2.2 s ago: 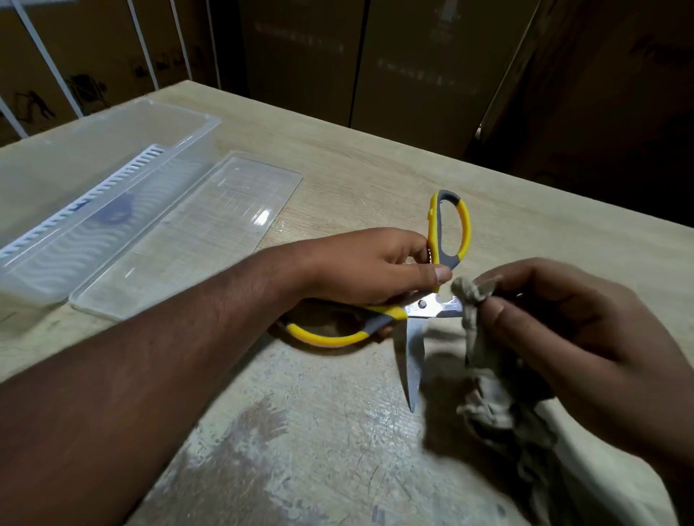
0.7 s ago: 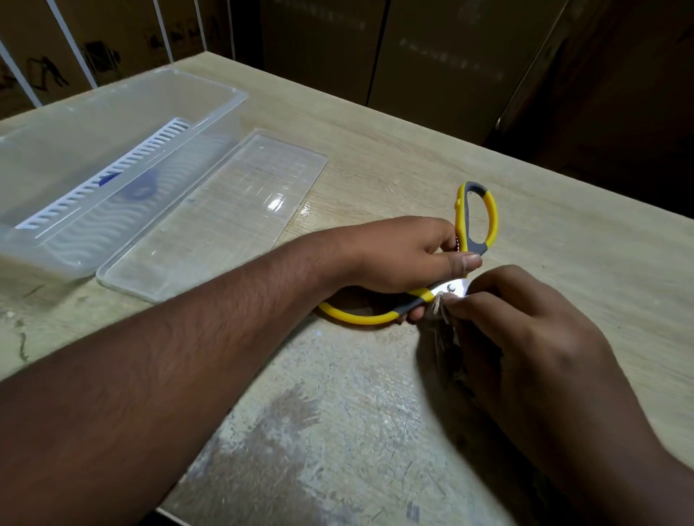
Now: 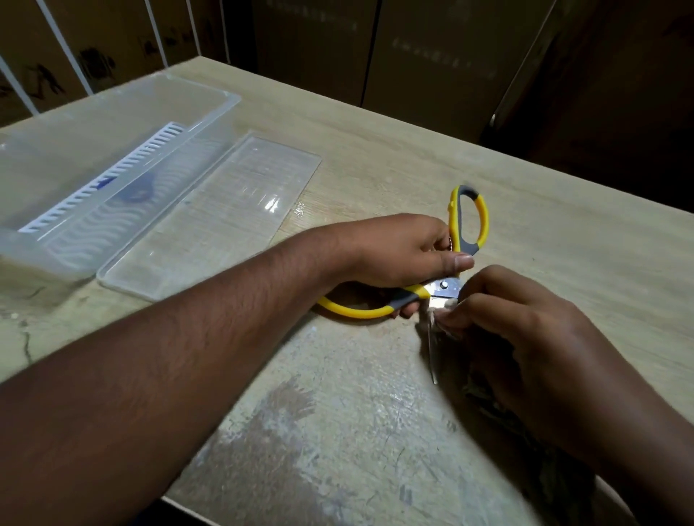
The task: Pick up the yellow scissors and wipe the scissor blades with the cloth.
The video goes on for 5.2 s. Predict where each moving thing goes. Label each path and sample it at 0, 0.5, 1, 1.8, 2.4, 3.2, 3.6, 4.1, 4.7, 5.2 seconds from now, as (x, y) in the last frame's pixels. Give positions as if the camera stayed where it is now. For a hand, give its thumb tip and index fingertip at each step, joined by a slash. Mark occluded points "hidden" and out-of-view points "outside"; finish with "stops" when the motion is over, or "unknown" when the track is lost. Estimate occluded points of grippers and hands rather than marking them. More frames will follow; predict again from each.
yellow and grey scissors: (441, 286) (439, 286) (433, 291) (438, 290) (439, 291) (422, 296) (439, 297) (424, 293) (440, 294) (438, 293)
crumpled grey cloth: (501, 418) (495, 412) (483, 406) (530, 427) (512, 452) (504, 442) (495, 448) (501, 432) (515, 414) (484, 422)
left hand: (468, 257)/(439, 265) (464, 256)/(437, 267) (457, 262)/(435, 272) (465, 266)/(438, 273) (466, 267)/(440, 271) (460, 264)/(438, 271) (463, 272)/(439, 280) (463, 265)/(442, 272) (466, 266)/(439, 277) (466, 267)/(437, 279)
right hand: (469, 320)/(442, 321) (461, 330)/(429, 321) (456, 329)/(431, 319) (486, 320)/(470, 291) (466, 345)/(443, 342) (446, 307)/(429, 301) (441, 342)/(420, 342) (452, 303)/(433, 306) (490, 303)/(476, 297) (457, 311)/(439, 302)

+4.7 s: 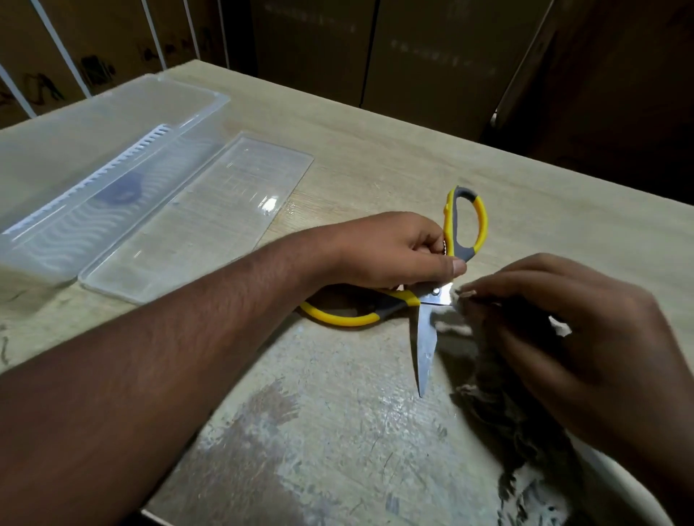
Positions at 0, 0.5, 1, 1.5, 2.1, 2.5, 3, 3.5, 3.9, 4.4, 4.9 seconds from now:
yellow and grey scissors: (433, 293) (430, 293) (433, 298) (434, 297) (432, 312) (436, 299) (435, 293) (433, 300) (434, 300) (422, 302) (429, 300)
crumpled grey cloth: (507, 418) (476, 426) (488, 445) (508, 416) (500, 459) (500, 453) (500, 446) (494, 480) (504, 464) (485, 445) (485, 440)
left hand: (459, 264)/(431, 275) (459, 265)/(430, 278) (455, 269)/(428, 283) (454, 262)/(426, 280) (471, 276)/(432, 288) (483, 269)/(441, 268) (469, 264)/(444, 273) (472, 269)/(441, 278) (477, 274)/(443, 278) (470, 270)/(438, 279) (465, 272)/(439, 281)
right hand: (481, 301)/(466, 295) (447, 310)/(429, 301) (440, 326)/(415, 327) (481, 304)/(470, 293) (437, 340)/(435, 352) (440, 337)/(437, 353) (449, 326)/(432, 333) (445, 360)/(442, 374) (461, 375)/(432, 379) (446, 332)/(426, 321) (439, 329)/(416, 328)

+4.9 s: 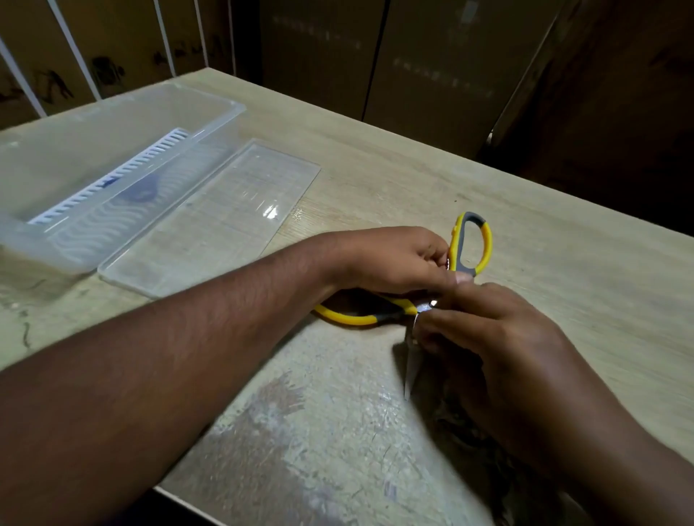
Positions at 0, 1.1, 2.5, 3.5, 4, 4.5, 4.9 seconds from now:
yellow and grey scissors: (426, 306) (429, 303) (429, 301) (427, 298) (428, 298) (428, 298) (427, 290)
crumpled grey cloth: (475, 436) (483, 448) (476, 479) (506, 506) (493, 502) (500, 472) (515, 511)
left hand: (461, 281)/(436, 288) (466, 279)/(431, 286) (465, 281)/(432, 286) (460, 274)/(434, 284) (461, 270)/(431, 281) (460, 271)/(427, 282) (456, 265)/(429, 278)
right hand: (436, 332)/(415, 331) (434, 339)/(423, 328) (433, 372)/(420, 381) (431, 402)/(420, 403) (412, 396)/(417, 406) (437, 351)/(434, 359) (417, 415)/(417, 416)

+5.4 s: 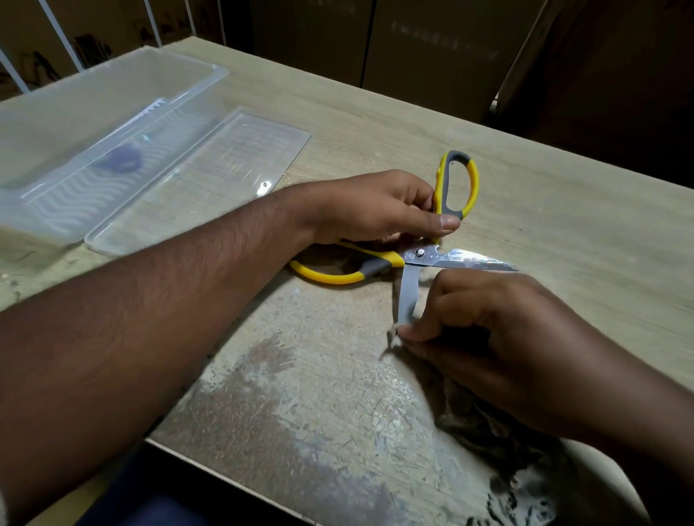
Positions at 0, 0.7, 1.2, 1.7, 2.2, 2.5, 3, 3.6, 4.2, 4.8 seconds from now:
yellow and grey scissors: (419, 254) (422, 258) (423, 261) (423, 263) (423, 250) (425, 253) (425, 239) (423, 252) (425, 253) (428, 257)
crumpled grey cloth: (493, 434) (475, 420) (473, 443) (477, 399) (493, 391) (482, 403) (506, 433) (500, 430) (491, 435) (492, 436)
left hand: (448, 222)/(426, 237) (453, 225)/(426, 239) (452, 225)/(429, 242) (456, 227)/(428, 247) (452, 212)/(427, 238) (455, 215)/(423, 233) (456, 200)/(426, 228) (458, 210)/(424, 234) stops
right hand: (410, 342)/(411, 350) (416, 325)/(403, 320) (407, 364)/(398, 364) (431, 307)/(412, 306) (464, 297)/(442, 280) (425, 315)/(417, 304) (432, 361)/(424, 356) (418, 344)/(403, 343) (421, 345)/(411, 342) (424, 353)/(412, 355)

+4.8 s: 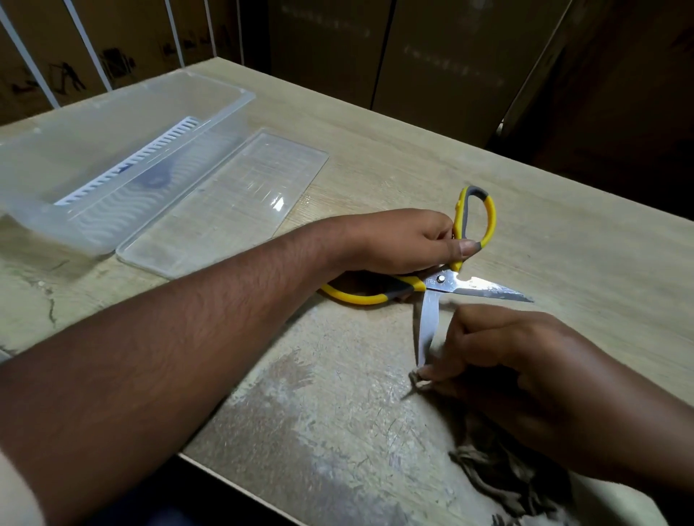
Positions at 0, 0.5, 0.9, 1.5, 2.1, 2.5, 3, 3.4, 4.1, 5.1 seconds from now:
crumpled grey cloth: (504, 461) (504, 466) (520, 437) (501, 461) (503, 445) (522, 464) (512, 456) (512, 438) (510, 458) (477, 370)
right hand: (438, 376)/(427, 377) (429, 367)/(431, 379) (462, 340)/(458, 341) (427, 367)/(431, 373) (440, 346)/(425, 338) (442, 366)/(436, 364) (436, 377)/(436, 375) (449, 340)/(452, 337) (449, 367)/(445, 366) (475, 280)/(479, 286)

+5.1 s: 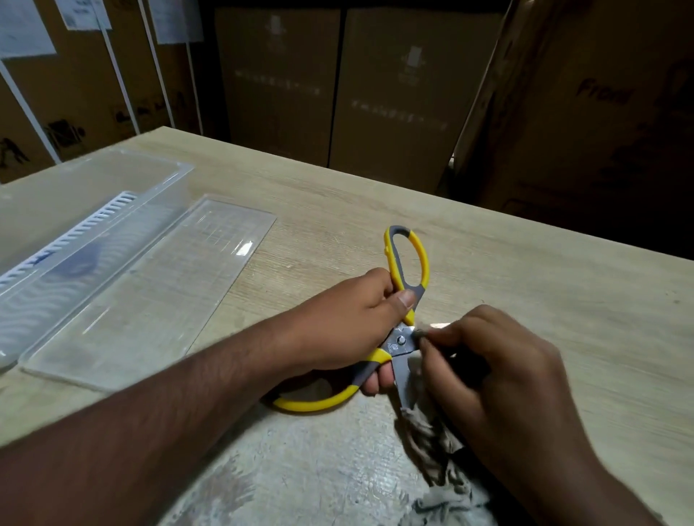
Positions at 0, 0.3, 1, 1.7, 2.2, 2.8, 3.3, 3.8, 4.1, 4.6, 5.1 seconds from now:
crumpled grey cloth: (439, 450) (446, 447) (443, 472) (443, 467) (442, 448) (499, 382) (439, 443) (441, 443) (447, 432) (437, 445) (443, 429)
left hand: (414, 292)/(397, 313) (420, 298)/(400, 315) (418, 322)/(403, 320) (418, 319)/(400, 319) (420, 322)/(401, 321) (419, 322)/(407, 321) (413, 323)/(399, 322) (416, 324)/(402, 320) (414, 323)/(401, 321) stops
right hand: (426, 345)/(431, 351) (444, 337)/(450, 342) (435, 345)/(440, 350) (439, 336)/(447, 346) (454, 323)/(461, 331) (502, 314)/(501, 293) (445, 359)/(445, 351) (456, 327)/(466, 336) (466, 334)/(475, 336) (448, 326)/(454, 334) (461, 338)/(463, 333)

